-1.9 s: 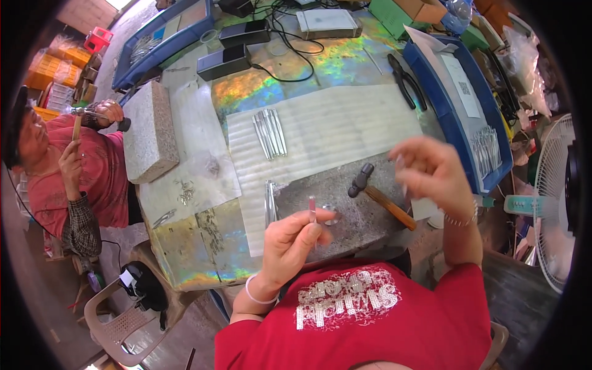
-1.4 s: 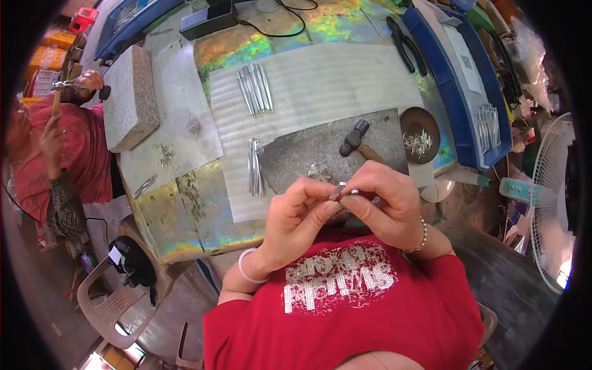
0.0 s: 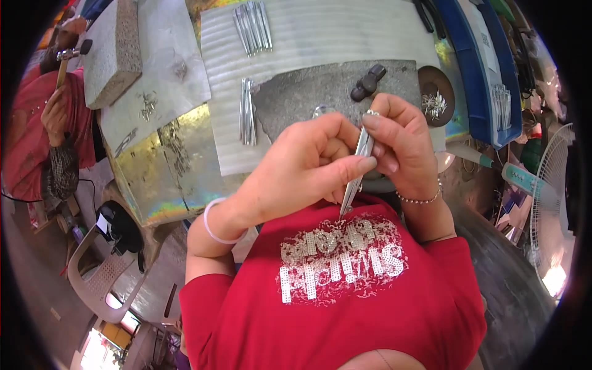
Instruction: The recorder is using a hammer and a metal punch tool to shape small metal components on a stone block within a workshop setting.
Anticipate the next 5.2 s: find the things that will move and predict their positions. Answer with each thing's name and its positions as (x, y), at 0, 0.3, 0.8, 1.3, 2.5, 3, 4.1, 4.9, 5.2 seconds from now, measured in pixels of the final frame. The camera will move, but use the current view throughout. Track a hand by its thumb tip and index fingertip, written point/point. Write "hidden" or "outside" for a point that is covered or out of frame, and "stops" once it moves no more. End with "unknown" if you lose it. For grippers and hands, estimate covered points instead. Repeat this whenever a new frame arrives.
slim tapered silver metal piece: (353, 174) (356, 175) (362, 178) (356, 191) (347, 184) (345, 182) (358, 181) (354, 170) (336, 133)
slim silver metal piece with end fitting: (363, 159) (365, 160) (371, 163) hidden (355, 171) (353, 171) (367, 168) (362, 161) (396, 116)
left hand: (364, 164)/(355, 154) (372, 161)/(358, 153) (372, 160)/(365, 166) (358, 164)/(371, 172) (345, 157)/(360, 164) (344, 155)/(362, 163) (375, 162)/(366, 173) (371, 147)/(364, 162) (343, 131)/(342, 136)

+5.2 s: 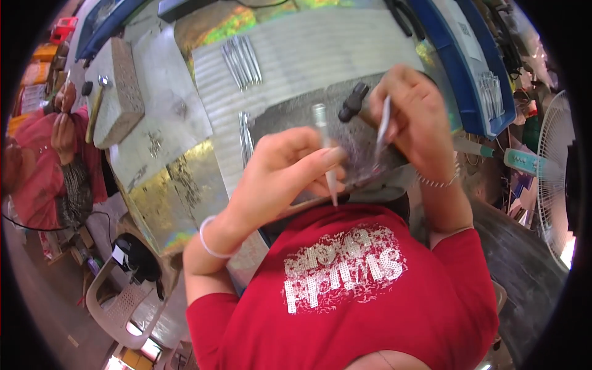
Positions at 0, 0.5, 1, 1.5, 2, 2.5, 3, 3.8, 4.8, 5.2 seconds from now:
ball-peen hammer with wooden handle: (366, 117) (366, 117) (375, 122) (382, 123) (381, 125) (381, 122) (383, 122) (344, 194) (397, 202) (469, 208)
slim tapered silver metal piece: (327, 155) (278, 156) (266, 151) (278, 145) (277, 149) (281, 145) (285, 149) hidden (330, 157) (326, 158)
slim silver metal piece with end fitting: (383, 129) (375, 40) (371, 33) stops
left hand: (333, 154)/(334, 157) (290, 159)/(287, 149) (290, 155)/(289, 150) (305, 150)/(305, 142) (304, 149)/(305, 146) (305, 144)/(306, 143) (309, 147)/(310, 146) (335, 177)/(328, 155) (317, 162)/(326, 152) (325, 159)/(329, 155)
right hand: (389, 76)/(383, 92) (363, 15)/(370, 13) (390, 147)/(390, 119) (384, 139)/(386, 118) (385, 139)/(388, 126) (387, 137)/(389, 127) (388, 137)/(390, 123) (341, 193)/(338, 177) (410, 221)/(405, 191) (441, 200)/(442, 157)

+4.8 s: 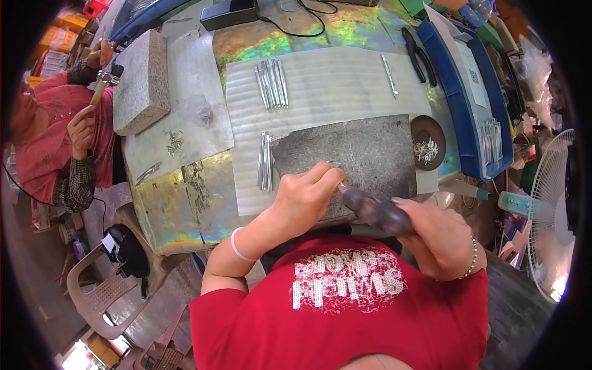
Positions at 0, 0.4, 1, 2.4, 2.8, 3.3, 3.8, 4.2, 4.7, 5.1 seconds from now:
ball-peen hammer with wooden handle: (398, 227) (457, 232) (386, 157) stops
slim tapered silver metal piece: (340, 184) (338, 185) (294, 153) (369, 193) (372, 202) (369, 217) (374, 223) (377, 223) (369, 219) (366, 209)
slim silver metal piece with end fitting: (389, 76) (389, 76) (389, 76) (384, 189) (387, 197) (379, 206) (382, 213) (386, 212) (378, 206) (373, 202)
left hand: (328, 188)/(338, 179) (336, 186)/(341, 182) (314, 165)/(309, 139) (363, 205)/(366, 193) (366, 212)/(369, 202) (375, 205)/(370, 205) (393, 211)/(378, 211) (393, 208)/(380, 209) (385, 209)/(365, 211) (382, 191)/(363, 200)
right hand: (406, 246)/(405, 218) (434, 229)/(438, 191) (402, 147)/(402, 124) (374, 200)/(380, 185) (376, 204)/(383, 192) (382, 173)/(387, 183) (394, 175)/(396, 186) (399, 177)/(394, 184) (389, 175)/(388, 181) (385, 159)/(386, 171)

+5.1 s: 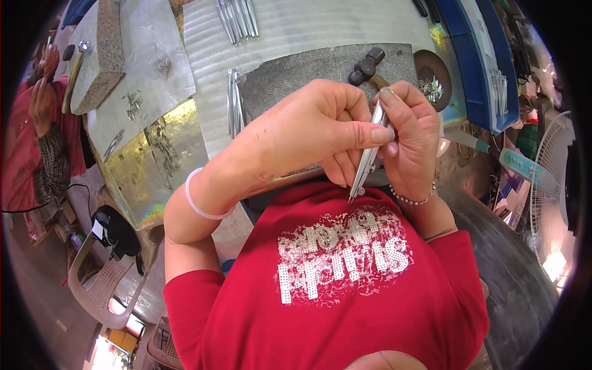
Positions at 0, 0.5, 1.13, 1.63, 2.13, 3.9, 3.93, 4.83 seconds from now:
slim tapered silver metal piece: (366, 155) (368, 153) (404, 170) (398, 166) (389, 164) (367, 166) (367, 166) (385, 179)
slim silver metal piece with end fitting: (375, 146) (378, 146) (411, 144) (401, 149) (396, 149) (376, 155) (376, 155) (397, 163)
left hand: (387, 131)/(360, 144) (393, 138)/(363, 139) (429, 153)/(400, 153) (418, 151)/(389, 152) (409, 151)/(383, 153) unknown
right hand: (388, 91)/(389, 106) (396, 91)/(396, 105) (425, 103)/(416, 115) (410, 108)/(408, 121) (404, 110)/(403, 120) (392, 109)/(389, 122) (392, 109)/(388, 122) (413, 119)/(406, 129)

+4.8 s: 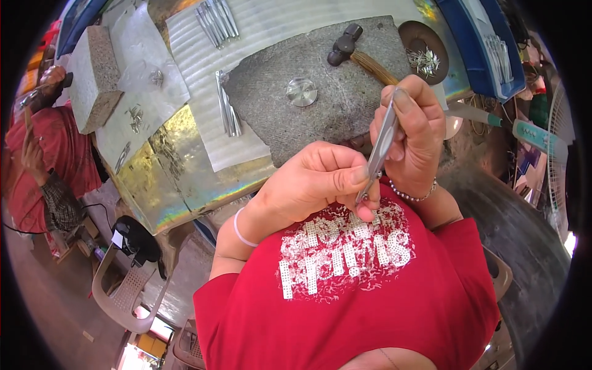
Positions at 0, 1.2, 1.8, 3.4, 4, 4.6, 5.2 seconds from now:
slim tapered silver metal piece: (376, 155) (376, 148) (360, 156) (346, 138) (332, 154) (255, 83) (322, 127)
slim silver metal piece with end fitting: (387, 137) (389, 133) (370, 137) (354, 122) (325, 116) outside outside
left hand: (365, 167)/(371, 190) (358, 153)/(371, 175) (347, 166)/(364, 186) (337, 147)/(358, 166) (332, 142)/(332, 143) (230, 83)/(238, 72) (326, 154)/(316, 141)
right hand: (397, 88)/(391, 99) (404, 90)/(399, 101) (375, 86)/(376, 103) (349, 69)/(351, 86) (320, 103)/(329, 111) outside (320, 117)/(315, 115)

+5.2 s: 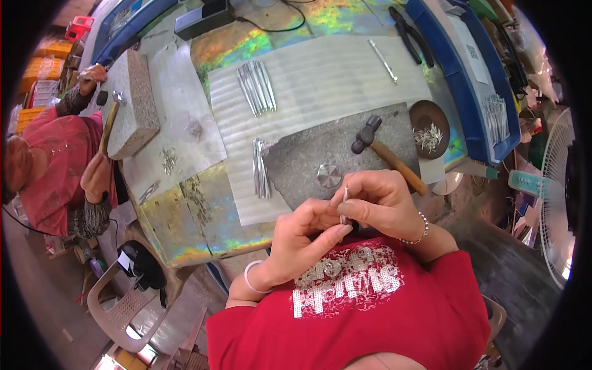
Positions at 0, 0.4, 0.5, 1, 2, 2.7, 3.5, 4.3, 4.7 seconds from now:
ball-peen hammer with wooden handle: (385, 154) (385, 154) (385, 154) (385, 154) (385, 154) (385, 154) (431, 155) (432, 114) (442, 114)
slim tapered silver metal piece: (344, 209) (338, 224) (335, 222) (335, 221) (236, 93) (260, 85) hidden hidden hidden
slim tapered silver metal piece: hidden hidden hidden hidden hidden hidden (240, 157) (298, 210) (283, 214)
left hand: (344, 227)/(337, 217) (337, 239)/(340, 222) (336, 238)/(341, 222) (336, 228)/(337, 220) (236, 84)/(237, 87) (263, 70)/(249, 61) (235, 176)/(224, 149) (304, 207)/(304, 202) (295, 210)/(291, 202)
right hand: (345, 205)/(340, 202) (330, 207)/(335, 208) (327, 205)/(333, 206) (324, 196)/(329, 199) (350, 213)/(345, 209) (377, 200)/(374, 193) (424, 160)/(426, 149) (433, 123)/(437, 122) (439, 125)/(441, 124)

